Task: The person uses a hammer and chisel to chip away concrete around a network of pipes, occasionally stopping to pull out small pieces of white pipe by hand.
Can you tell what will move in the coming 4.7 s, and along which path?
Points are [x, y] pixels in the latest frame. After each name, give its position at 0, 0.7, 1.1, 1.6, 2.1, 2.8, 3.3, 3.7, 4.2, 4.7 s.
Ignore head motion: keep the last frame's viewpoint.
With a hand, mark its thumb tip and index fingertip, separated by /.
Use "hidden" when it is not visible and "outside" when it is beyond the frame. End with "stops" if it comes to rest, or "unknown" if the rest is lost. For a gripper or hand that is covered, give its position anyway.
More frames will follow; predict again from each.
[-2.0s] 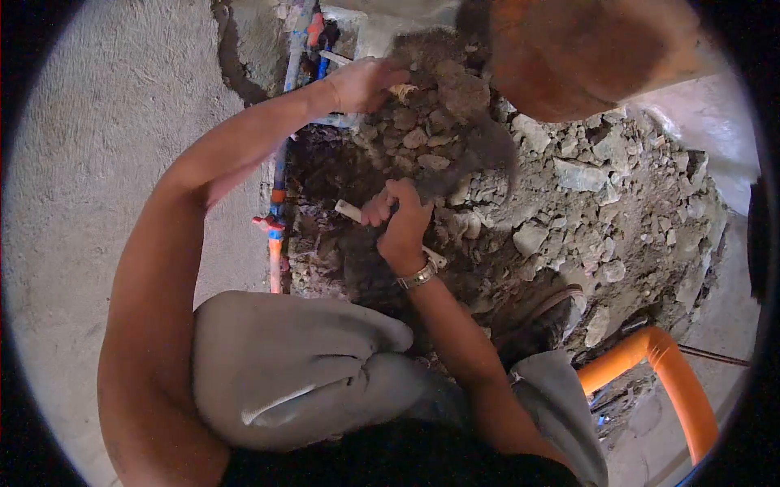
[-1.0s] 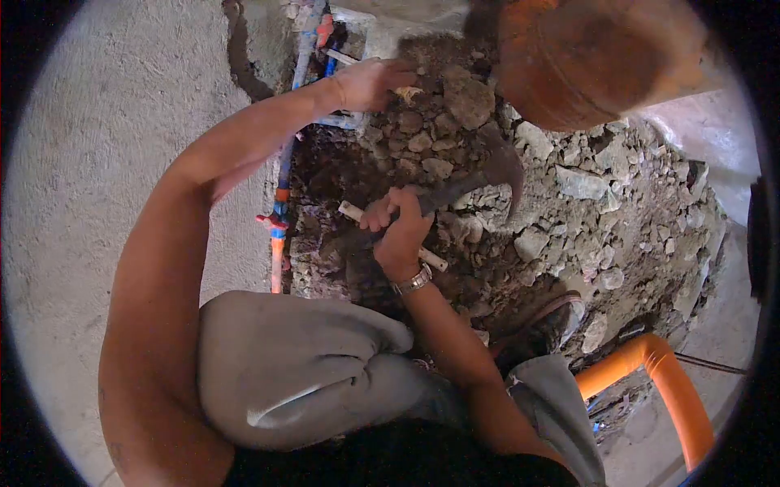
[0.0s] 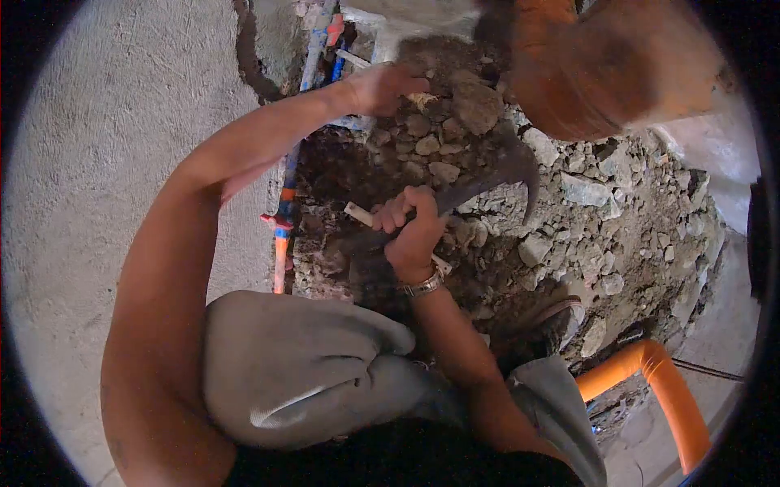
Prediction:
claw hammer with dark handle: [451, 197] [437, 196] [442, 208] [444, 206] [427, 193] [428, 194] [463, 224] [447, 205] [435, 193] [470, 215]
left hand: [393, 106]/[426, 86] [393, 106]/[425, 90] [392, 125]/[420, 111] [394, 122]/[423, 103] [403, 114]/[433, 103] stops
right hand: [414, 190]/[411, 209] [390, 201]/[395, 219] [402, 212]/[401, 227] [401, 211]/[399, 227] [394, 202]/[391, 217] [390, 205]/[392, 220] [418, 201]/[411, 220] [404, 210]/[404, 226] [391, 201]/[396, 221] [438, 199]/[425, 214]

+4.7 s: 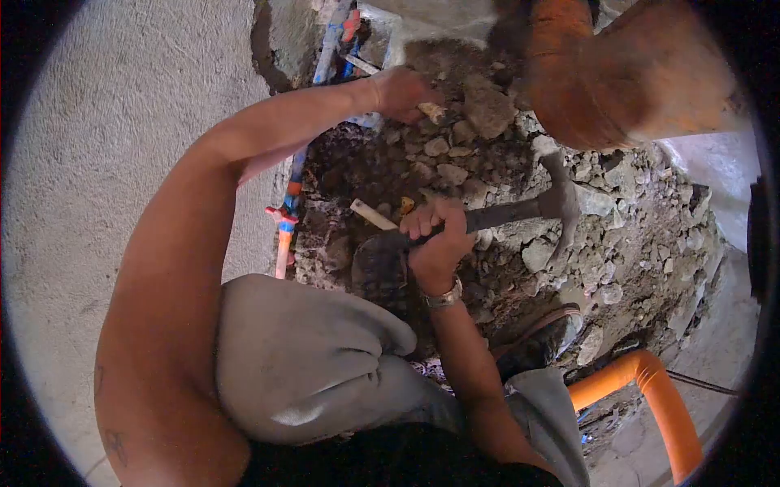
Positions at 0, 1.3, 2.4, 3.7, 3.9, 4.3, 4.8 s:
claw hammer with dark handle: [478, 218] [441, 201] [424, 193] [463, 226] [434, 189] [465, 198] [457, 181]
chisel with blue band and cream cap: [394, 86] [394, 89] [391, 90] [391, 86] [390, 85] [410, 134] [345, 248]
left hand: [414, 112]/[442, 101] [411, 114]/[441, 106] [413, 117]/[442, 104] [404, 116]/[434, 100] [411, 108]/[438, 99] [430, 161]/[461, 142] [374, 215]/[361, 198]
right hand: [447, 201]/[433, 214] [401, 208]/[399, 224] [394, 202]/[391, 216] [415, 207]/[411, 228] [395, 197]/[397, 216] [433, 198]/[432, 218] [436, 189]/[441, 203]

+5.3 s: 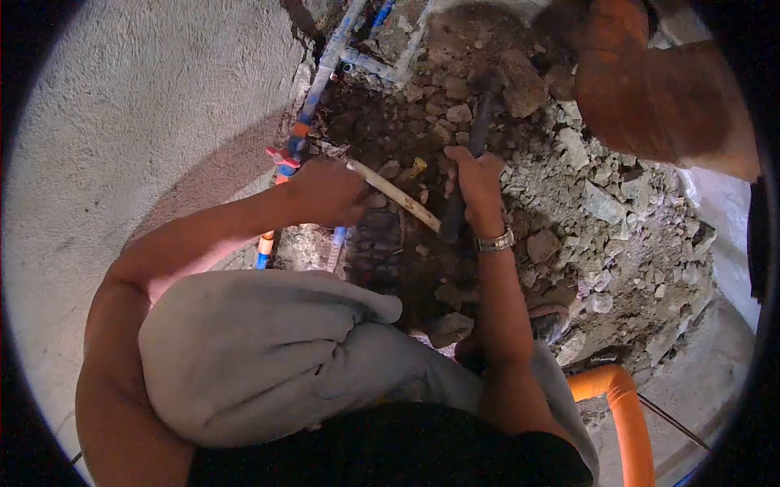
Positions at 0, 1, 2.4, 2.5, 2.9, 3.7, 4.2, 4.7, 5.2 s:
claw hammer with dark handle: [475, 146] [483, 142] [436, 52] [430, 39] [416, 35] [417, 30] [407, 31] [407, 30] [441, 51]
short white pipe piece: [395, 195] outside outside outside outside outside outside outside outside
left hand: [352, 211]/[355, 199] outside outside outside outside outside outside outside outside
right hand: [449, 154]/[454, 170] [462, 146]/[459, 144] [421, 38]/[416, 62] [414, 29]/[404, 55] [392, 39]/[395, 39] [395, 27]/[393, 48] [384, 30]/[388, 44] [394, 26]/[395, 49] [425, 47]/[422, 71]

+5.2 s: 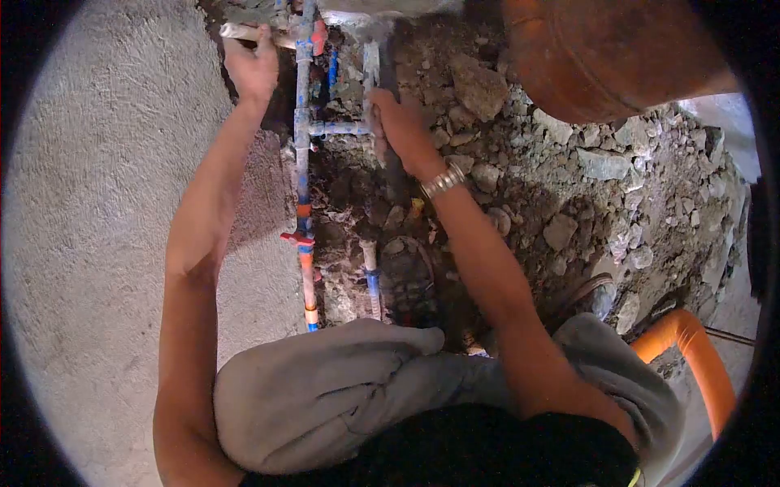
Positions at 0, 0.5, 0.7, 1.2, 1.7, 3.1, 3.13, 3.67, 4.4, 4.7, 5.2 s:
claw hammer with dark handle: [386, 95] [441, 113] [436, 113] [371, 88] [352, 87] [362, 81] [362, 81] [361, 78] [366, 90] [403, 114] [457, 132]
short white pipe piece: [271, 37] [280, 42] [281, 45] [280, 42] [279, 46] [278, 59] [278, 59] [277, 58] [268, 50] [275, 49] [205, 69]
left hand: [262, 25]/[248, 28] [274, 29]/[267, 29] [271, 31]/[267, 32] [269, 34]/[266, 32] [270, 35]/[264, 31] [268, 58]/[267, 57] [268, 58]/[267, 57] [270, 54]/[269, 53] [274, 46]/[268, 46] [283, 46]/[276, 48] [210, 43]/[200, 44]
right hand: [370, 99]/[380, 121] [426, 115]/[430, 136] [421, 114]/[424, 136] [354, 87]/[359, 115] [340, 91]/[347, 109] [340, 100]/[345, 100] [345, 97]/[350, 97] [342, 93]/[352, 90] [349, 94]/[362, 113] [390, 115]/[400, 142] [434, 140]/[445, 155]

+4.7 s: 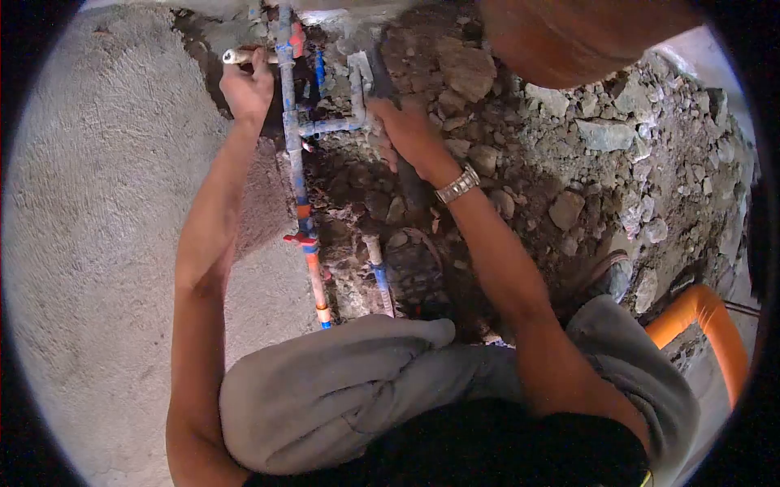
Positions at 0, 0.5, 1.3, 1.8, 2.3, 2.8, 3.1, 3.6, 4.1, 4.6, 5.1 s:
claw hammer with dark handle: [389, 103] [449, 115] [458, 107] [481, 90] [429, 76] [462, 130] stops
chisel with blue band and cream cap: [379, 275] [379, 275] [379, 275] [373, 280] [328, 145] [369, 47] [342, 65] [348, 44] [347, 56] [367, 64] [409, 90]
short white pipe piece: [256, 57] [187, 87] [443, 178] [452, 193] stops
left hand: [263, 53]/[257, 56] [184, 64]/[176, 66] [440, 255]/[439, 226] [362, 273]/[345, 256] [371, 229]/[351, 220] [416, 267]/[418, 253] [419, 266]/[425, 256] [416, 264]/[424, 255] [416, 263]/[422, 251] [411, 255]/[412, 243] [414, 110]/[430, 55]
right hand: [373, 107]/[387, 133] [423, 127]/[437, 141] [424, 132]/[431, 147] [427, 138]/[440, 137] [362, 138]/[369, 129] [360, 66]/[370, 61] [336, 88]/[340, 76] [339, 63]/[341, 44] [326, 70]/[335, 54] [356, 74]/[366, 69] [430, 95]/[440, 94]

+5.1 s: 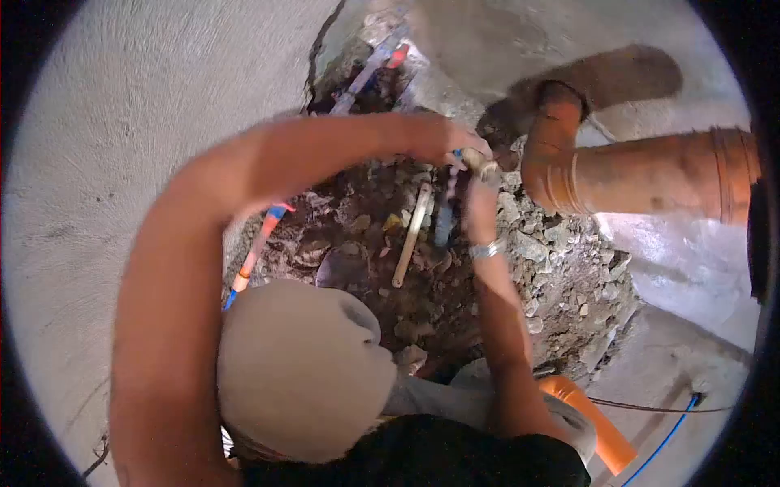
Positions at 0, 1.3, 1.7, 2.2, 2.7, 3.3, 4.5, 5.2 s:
claw hammer with dark handle: [448, 201] hidden [456, 188] [458, 207] [457, 212] [442, 224] [397, 189] [408, 200]
chisel with blue band and cream cap: [456, 155] hidden [446, 106] [450, 112] [442, 108] [411, 118] [405, 101] [410, 105]

